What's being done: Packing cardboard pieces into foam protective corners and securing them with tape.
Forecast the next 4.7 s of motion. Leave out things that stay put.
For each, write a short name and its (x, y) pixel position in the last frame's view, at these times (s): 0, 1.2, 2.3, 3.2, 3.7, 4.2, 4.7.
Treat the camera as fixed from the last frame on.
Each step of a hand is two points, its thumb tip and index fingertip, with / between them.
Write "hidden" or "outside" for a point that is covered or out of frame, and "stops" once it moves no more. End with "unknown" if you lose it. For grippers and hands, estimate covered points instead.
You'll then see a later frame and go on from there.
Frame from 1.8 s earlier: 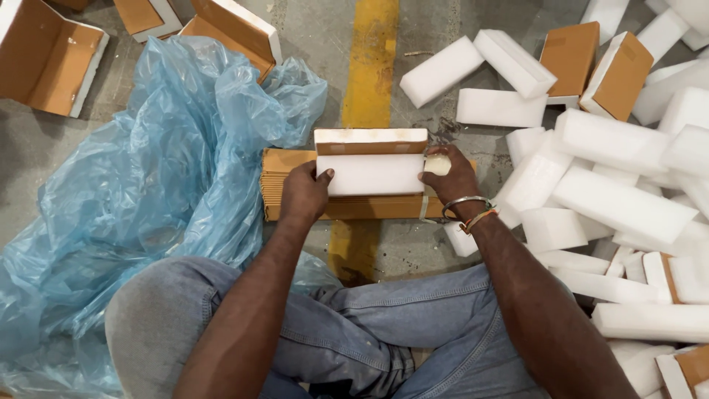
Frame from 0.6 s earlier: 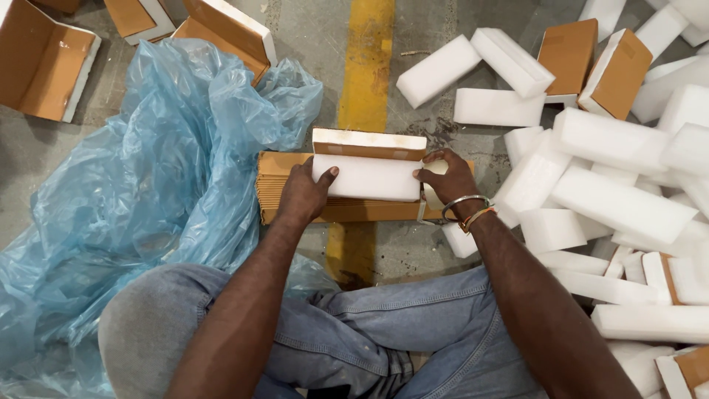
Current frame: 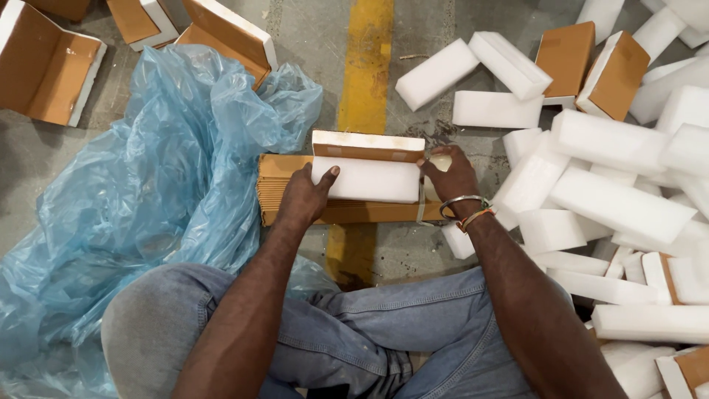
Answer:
white foam block: (366, 180) (361, 178) (368, 177) (369, 178) (372, 172) (373, 175) (383, 181)
cardboard and foam corner protector: (368, 147) (364, 145) (372, 145) (372, 146) (377, 135) (374, 137) (384, 141)
roll of clear tape: (439, 170) (447, 191) (437, 182) (435, 183) (448, 172) (458, 174) (460, 174)
left hand: (337, 169)/(320, 173) (251, 147)/(260, 154) (312, 165)/(287, 170) (344, 160)/(321, 166) (327, 141)/(339, 158) (336, 152)/(336, 150) (340, 161)/(342, 150)
right hand: (419, 165)/(435, 156) (437, 163)/(432, 161) (434, 158)/(445, 162) (430, 158)/(439, 166) (448, 143)/(456, 160) (457, 141)/(482, 170) (460, 142)/(470, 156)

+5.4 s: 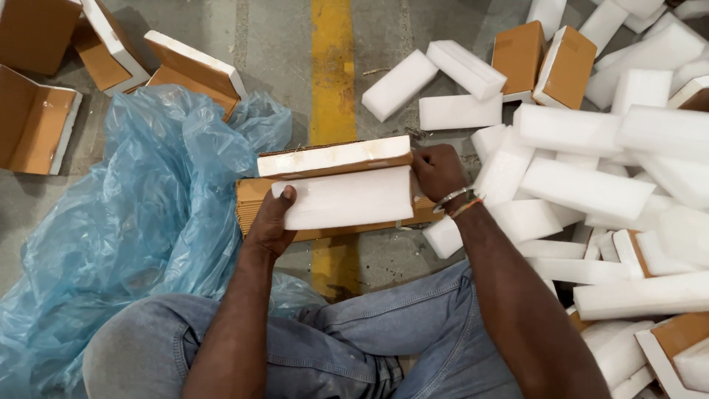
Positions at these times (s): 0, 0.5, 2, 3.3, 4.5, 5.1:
white foam block: (346, 198) (342, 195) (224, 164) (349, 223) (288, 200) (282, 193)
cardboard and foam corner protector: (335, 158) (329, 152) (273, 169) (380, 225) (310, 172) (306, 167)
roll of clear tape: (416, 193) (411, 201) (326, 246) (380, 175) (345, 252) hidden
left hand: (287, 189)/(308, 174) (293, 172)/(314, 181) (244, 158)/(261, 165) (352, 195)/(326, 176) (255, 183)/(276, 201) (340, 197)/(338, 188)
right hand: (410, 157)/(416, 165) (408, 164)/(411, 185) (319, 215)/(311, 222) (400, 160)/(386, 155) (331, 230)/(332, 229) (350, 211)/(360, 199)

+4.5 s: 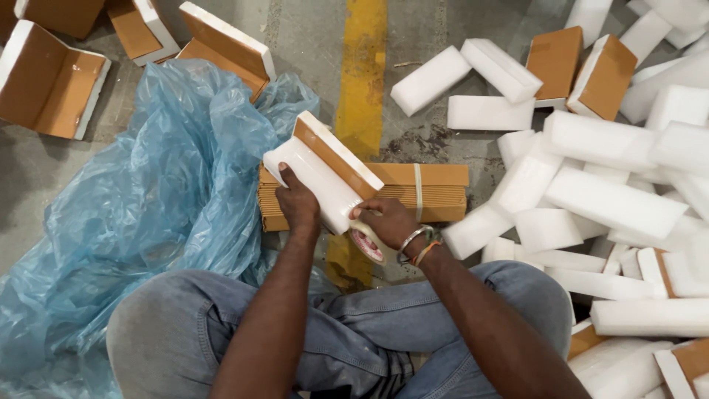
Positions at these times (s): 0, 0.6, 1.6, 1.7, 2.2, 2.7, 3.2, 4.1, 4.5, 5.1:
white foam block: (314, 184) (311, 175) (310, 178) (309, 180) (307, 175) (340, 186) (352, 188) (359, 186) (358, 186) (347, 202)
cardboard and foam corner protector: (338, 157) (337, 152) (339, 156) (338, 157) (334, 150) (337, 151) (356, 158) (353, 156) (357, 153) (346, 171)
roll of clear tape: (367, 241) hidden (391, 235) (425, 212) (411, 232) (398, 208) (402, 194) (409, 187) (409, 180) (406, 179)
left hand: (284, 163)/(301, 184) (369, 185)/(368, 176) (380, 203)/(378, 202) (379, 200)/(378, 200) (378, 203)/(390, 182) (295, 141)/(276, 141) (320, 163)/(309, 164) (340, 170)/(307, 172) (326, 153)/(314, 124) (312, 156)/(305, 158)
right hand: (355, 217)/(356, 216) (376, 201)/(386, 189) (384, 210)/(389, 217) (381, 232)/(388, 236) (398, 213)/(405, 219) (396, 180)/(399, 184) (397, 183)/(410, 176) (395, 184)/(407, 177) (394, 174)/(406, 171) (393, 180)/(406, 168)

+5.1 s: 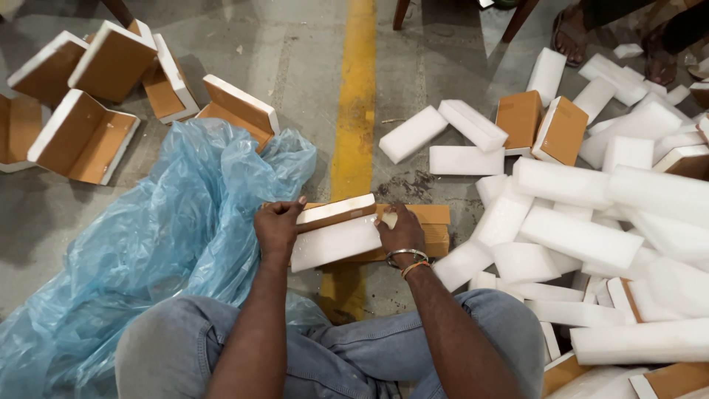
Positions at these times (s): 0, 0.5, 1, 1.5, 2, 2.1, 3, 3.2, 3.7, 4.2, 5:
white foam block: (336, 243) (337, 244) (322, 217) (372, 146) hidden hidden hidden hidden hidden hidden hidden
cardboard and foam corner protector: (335, 214) (335, 216) (290, 196) (337, 175) hidden hidden hidden hidden hidden hidden hidden
roll of clear tape: (389, 221) (390, 220) (398, 216) (413, 225) (394, 218) (396, 217) (394, 230) (392, 227) (388, 232) (423, 224) (543, 240)
cardboard and foam corner protector: (85, 139) (85, 139) (85, 139) (85, 139) (85, 139) (85, 139) (85, 139) (85, 139) (87, 148) (314, 200) (344, 224)
left hand: (304, 201)/(298, 203) (302, 209)/(297, 211) (286, 224)/(270, 218) (367, 203)/(347, 200) (511, 348)/(517, 334) (418, 291)/(423, 281) (88, 205)/(62, 209) (81, 191)/(18, 182) (81, 194)/(58, 189) (282, 212)/(283, 182) (314, 234)/(273, 203)
right hand: (377, 221)/(389, 211) (379, 223)/(390, 210) (384, 215)/(395, 205) (378, 219)/(391, 208) (377, 225)/(387, 210) (380, 226)/(388, 211) (374, 248)/(375, 223) (371, 245)/(372, 220) (366, 249)/(369, 226) (410, 230)/(421, 210) (492, 253)/(522, 220)

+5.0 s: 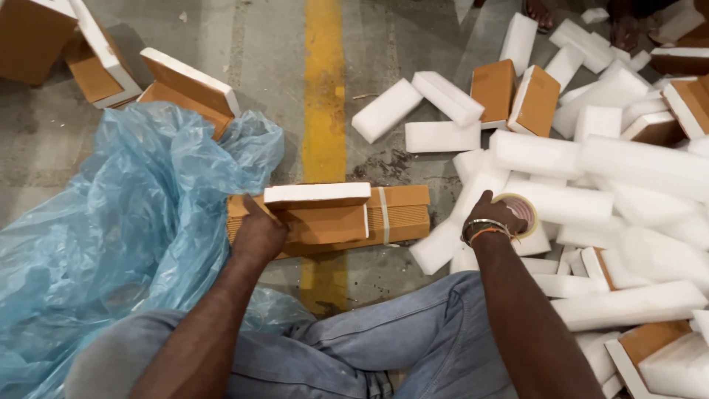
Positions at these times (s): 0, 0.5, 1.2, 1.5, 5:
roll of clear tape: (514, 215) (494, 215) (495, 214) (486, 214) hidden
left hand: (287, 223)/(239, 192) (294, 228)/(257, 210) (295, 233)/(270, 217) (290, 239)/(269, 226) outside
right hand: (466, 231)/(493, 196) (466, 218)/(474, 199) (463, 201)/(479, 215) (461, 214)/(464, 210) unknown

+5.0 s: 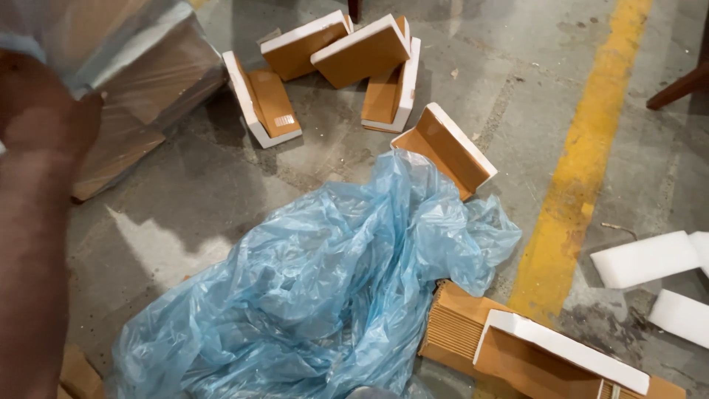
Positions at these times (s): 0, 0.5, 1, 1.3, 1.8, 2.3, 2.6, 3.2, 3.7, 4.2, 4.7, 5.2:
roll of clear tape: hidden hidden outside outside outside outside outside hidden hidden (603, 367) (652, 378) outside
cardboard and foam corner protector: (445, 152) (445, 152) (445, 152) (445, 152) (445, 152) (445, 152) (445, 152) (445, 152) (445, 152) (445, 152) (595, 315) (666, 337)
cardboard and foam corner protector: (391, 89) (391, 89) (391, 89) (391, 89) (391, 89) (391, 89) (391, 89) (391, 89) (391, 89) (462, 111) outside outside
cardboard and foam corner protector: (361, 53) (361, 53) (361, 53) (361, 53) (361, 53) (361, 53) (361, 53) (361, 53) (402, 53) (428, 81) (641, 267) (686, 280)
cardboard and foam corner protector: (301, 47) (301, 47) (301, 47) (301, 47) (301, 47) (301, 47) (301, 47) (301, 47) (340, 44) (362, 77) (558, 221) (626, 232)
cardboard and foam corner protector: (263, 102) (263, 102) (263, 102) (263, 102) (263, 102) (263, 102) (263, 102) (263, 102) (263, 102) (399, 134) (521, 244) (546, 238)
plastic bag full of cardboard and foam panels: (116, 78) (114, 76) (150, 113) (182, 154) (223, 113) (232, 150) stops
left hand: (100, 90)/(23, 62) (99, 97)/(65, 94) (110, 238)/(89, 246) (141, 265)/(122, 269) (266, 312)/(235, 299) outside (484, 391)/(476, 358) (434, 43)/(390, 13) (378, 73)/(362, 6) (391, 106)/(392, 79) (563, 271)/(563, 235) (585, 352)/(589, 302)

